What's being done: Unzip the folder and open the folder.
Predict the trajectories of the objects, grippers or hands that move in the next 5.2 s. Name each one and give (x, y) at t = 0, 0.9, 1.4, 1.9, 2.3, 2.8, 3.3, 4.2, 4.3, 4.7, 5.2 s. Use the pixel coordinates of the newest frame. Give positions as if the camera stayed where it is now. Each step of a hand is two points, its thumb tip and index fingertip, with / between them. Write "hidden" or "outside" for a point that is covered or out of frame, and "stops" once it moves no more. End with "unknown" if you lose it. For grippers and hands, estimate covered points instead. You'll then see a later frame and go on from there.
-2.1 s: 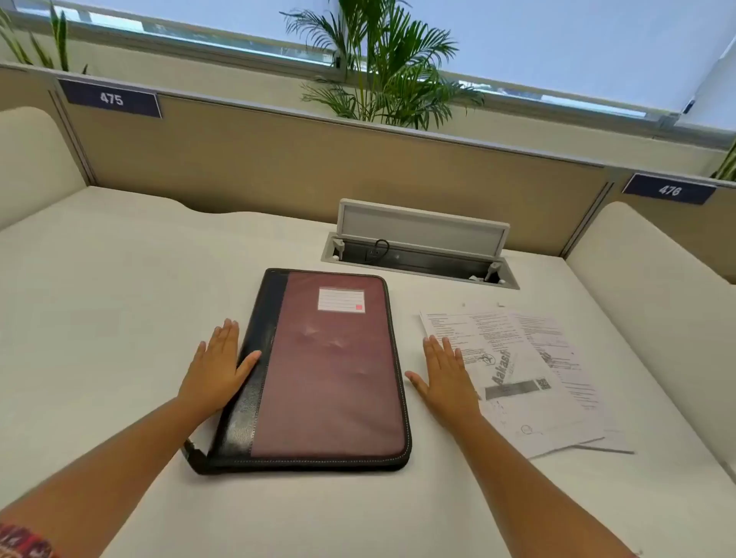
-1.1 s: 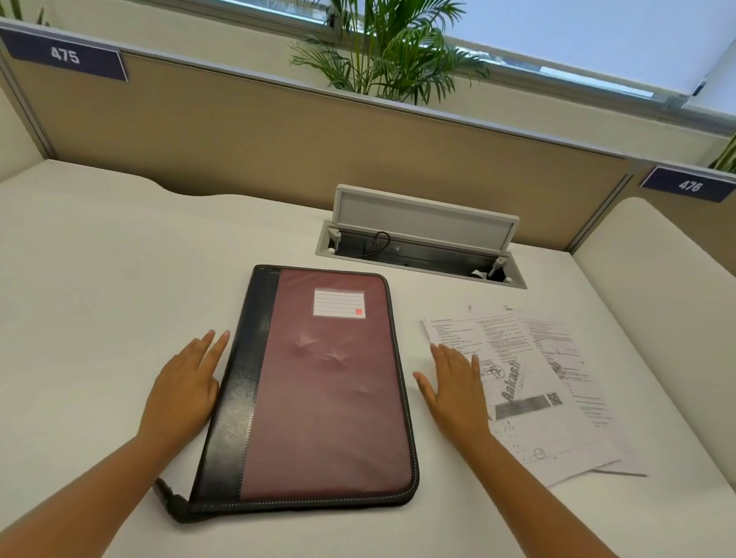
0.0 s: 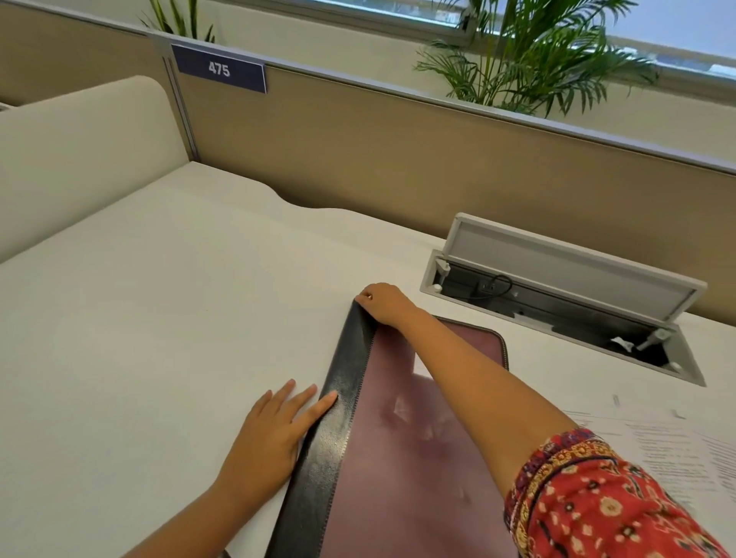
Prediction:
maroon zip folder with clear sleeves: (403, 443) (398, 431) (412, 429) (411, 435) (408, 439) (408, 449) (409, 452) (423, 459) (422, 459) (425, 458) (438, 465)
left hand: (300, 407)/(326, 395) (292, 428)/(329, 395) (301, 416)/(327, 398) (304, 407)/(326, 400) (305, 417)/(327, 396) (306, 420)/(325, 380) outside/(373, 551) outside/(392, 545) outside/(392, 543) outside/(392, 542) outside/(399, 547)
right hand: (359, 295)/(364, 302) (363, 293)/(374, 298) (413, 308)/(420, 306) (487, 329)/(505, 333) (503, 336)/(497, 342) (510, 346)/(502, 347) (524, 365)/(518, 365) (553, 494)/(541, 486) (554, 522)/(542, 516) outside outside

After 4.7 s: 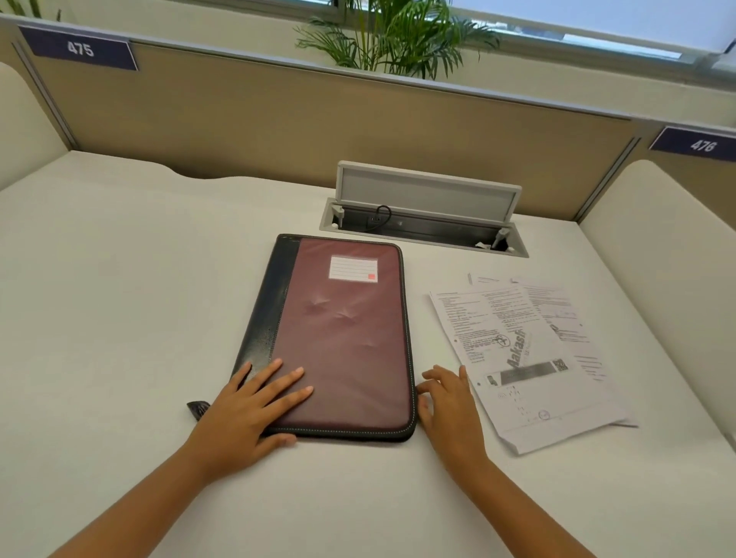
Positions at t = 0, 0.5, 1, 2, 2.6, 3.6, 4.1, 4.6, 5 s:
maroon zip folder with clear sleeves: (328, 331) (337, 332) (349, 333) stops
left hand: (298, 437)/(308, 385) (309, 436)/(315, 389) (333, 427)/(327, 391) (317, 388)/(324, 354) (312, 383)/(321, 355) (334, 419)/(360, 368) (339, 410)/(369, 361) (317, 407)/(359, 377) (314, 426)/(339, 384)
right hand: (426, 398)/(420, 395) (429, 437)/(427, 430) (439, 445)/(438, 442) (403, 451)/(406, 449) (357, 449)/(362, 449) (356, 455)/(361, 453) (296, 479)/(304, 481) (219, 478)/(219, 470) (281, 468)/(273, 462)

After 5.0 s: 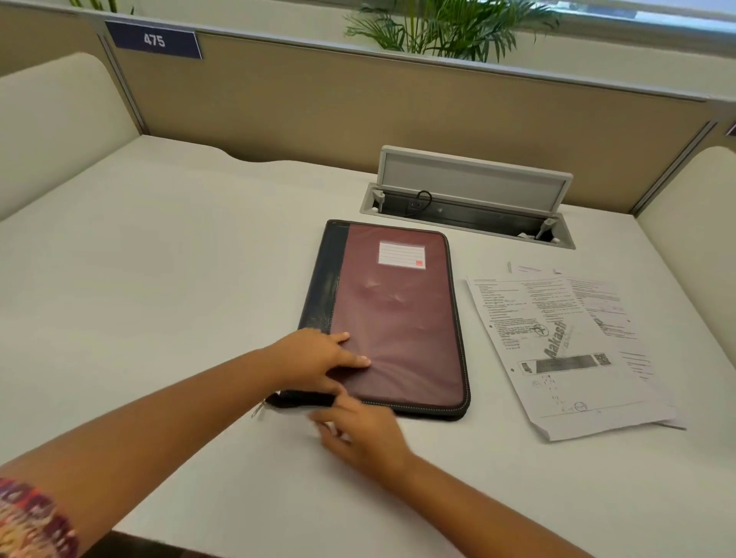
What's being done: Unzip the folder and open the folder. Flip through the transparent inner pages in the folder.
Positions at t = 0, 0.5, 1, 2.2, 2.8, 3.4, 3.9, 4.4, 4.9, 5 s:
maroon zip folder with clear sleeves: (383, 313) (385, 313) (373, 312) (303, 308) stops
left hand: (348, 393)/(373, 358) (360, 386)/(345, 370) (303, 360)/(305, 325) (281, 335)/(270, 368) (394, 360)/(381, 320) (311, 298)/(334, 292) (280, 300)/(306, 297) (127, 335)/(139, 331) (360, 393)/(350, 349) (376, 412)/(364, 350)
right hand: (318, 424)/(311, 419) (481, 388)/(470, 372) (450, 405)/(442, 403) (458, 403)/(452, 405) (455, 403)/(449, 394) (457, 403)/(451, 399) (457, 402)/(451, 397) (427, 376)/(432, 352) (371, 385)/(390, 355) (361, 378)/(371, 345)

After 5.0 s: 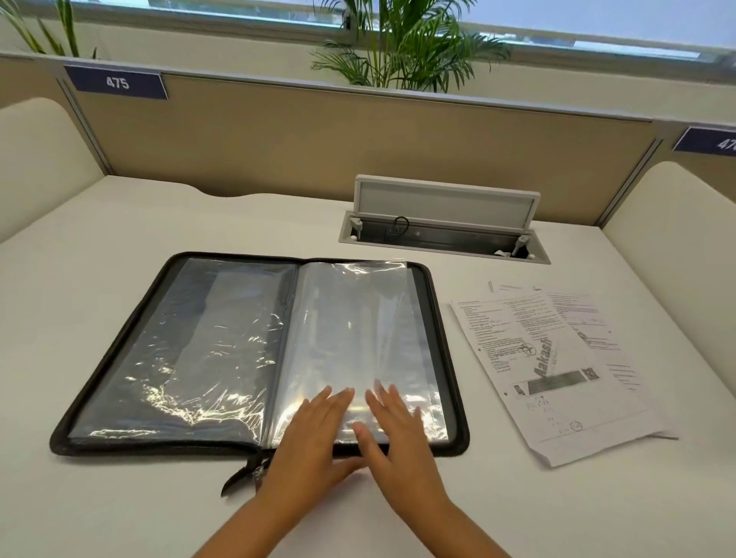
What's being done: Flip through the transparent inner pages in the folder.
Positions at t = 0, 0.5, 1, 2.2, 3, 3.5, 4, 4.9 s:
left hand: (371, 455)/(355, 388) (269, 383)/(284, 388) (169, 408)/(127, 397) (319, 409)/(301, 376) (130, 434)/(129, 415) (96, 431)/(97, 418) (124, 439)/(117, 419) (346, 441)/(350, 425)
right hand: (354, 420)/(361, 383) (364, 440)/(379, 387) (360, 453)/(388, 398) (332, 423)/(331, 383) (399, 422)/(387, 402) (401, 423)/(387, 405) (399, 424)/(391, 400) (438, 405)/(430, 380)

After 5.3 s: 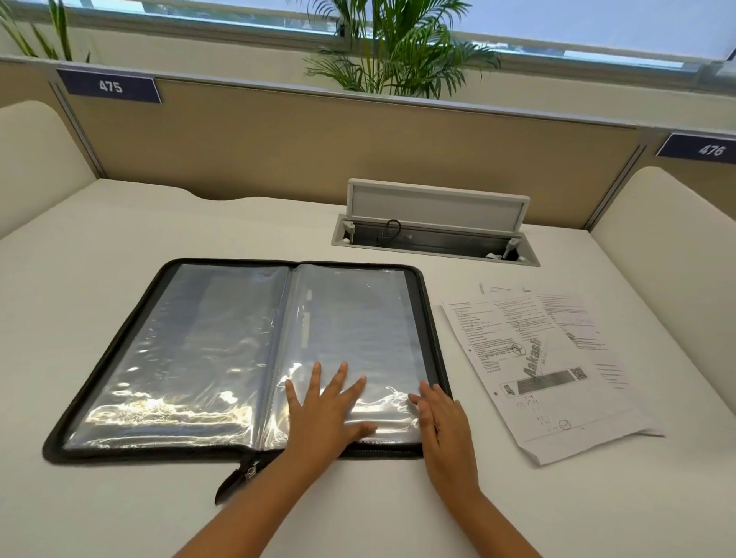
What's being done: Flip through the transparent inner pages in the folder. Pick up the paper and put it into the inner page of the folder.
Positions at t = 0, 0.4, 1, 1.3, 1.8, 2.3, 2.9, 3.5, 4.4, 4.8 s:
stack of printed papers: (543, 365) (543, 365) (543, 365) (543, 365) (543, 365) (543, 365) (543, 365) (526, 373) (542, 365) (555, 346)
left hand: (375, 421)/(362, 370) (341, 378)/(350, 363) (167, 373)/(196, 359) (132, 430)/(152, 406) (291, 397)/(290, 369) (353, 444)/(345, 383) (454, 427)/(454, 391) (443, 467)/(446, 434) (441, 426)/(448, 402) (491, 334)/(477, 323)
right hand: (423, 404)/(408, 392) (432, 403)/(419, 385) (399, 413)/(407, 386) (404, 412)/(430, 367) (410, 417)/(421, 380) (489, 420)/(504, 393) (515, 404)/(531, 385) (559, 410)/(628, 414) (594, 412)/(595, 406) (596, 404)/(597, 389)

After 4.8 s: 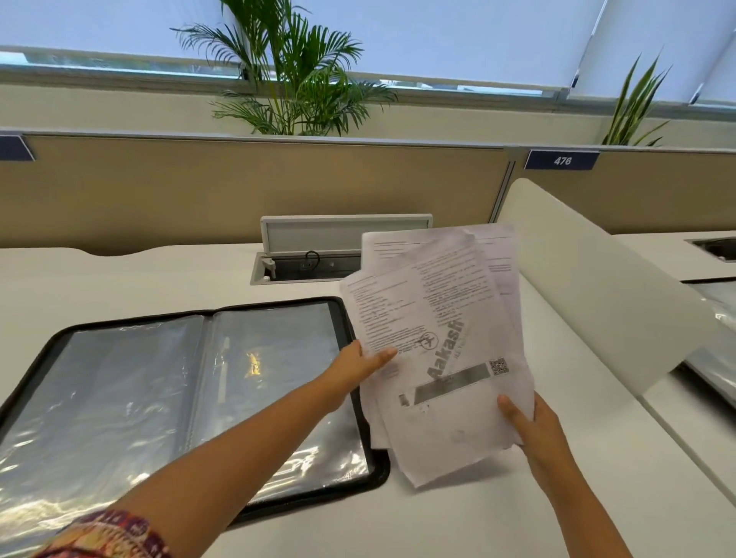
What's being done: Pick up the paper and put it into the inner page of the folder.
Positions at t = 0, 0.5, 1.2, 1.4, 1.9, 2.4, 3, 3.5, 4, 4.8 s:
maroon zip folder with clear sleeves: (195, 408) (195, 408) (195, 408) (195, 408) (195, 408) (195, 408) (197, 409) (232, 431) (243, 430) (248, 398)
stack of printed papers: (443, 351) (482, 324) (477, 333) (486, 322) (471, 334) (482, 324) (469, 350) (445, 318) (409, 276) (349, 217)
left hand: (399, 348)/(391, 340) (435, 313)/(430, 294) (437, 318)/(433, 298) (443, 311)/(439, 291) (431, 331)/(432, 312) (362, 366)/(366, 356) (258, 383)/(248, 357) (303, 395)/(292, 379) (313, 358)/(306, 330) (323, 327)/(308, 325)
right hand: (498, 394)/(499, 380) (499, 346)/(518, 324) (501, 347)/(506, 334) (519, 327)/(522, 325) (490, 361)/(504, 356) (513, 373)/(519, 366) (506, 390)/(506, 378) (485, 366)/(488, 351) (444, 329)/(447, 322) (377, 260)/(384, 249)

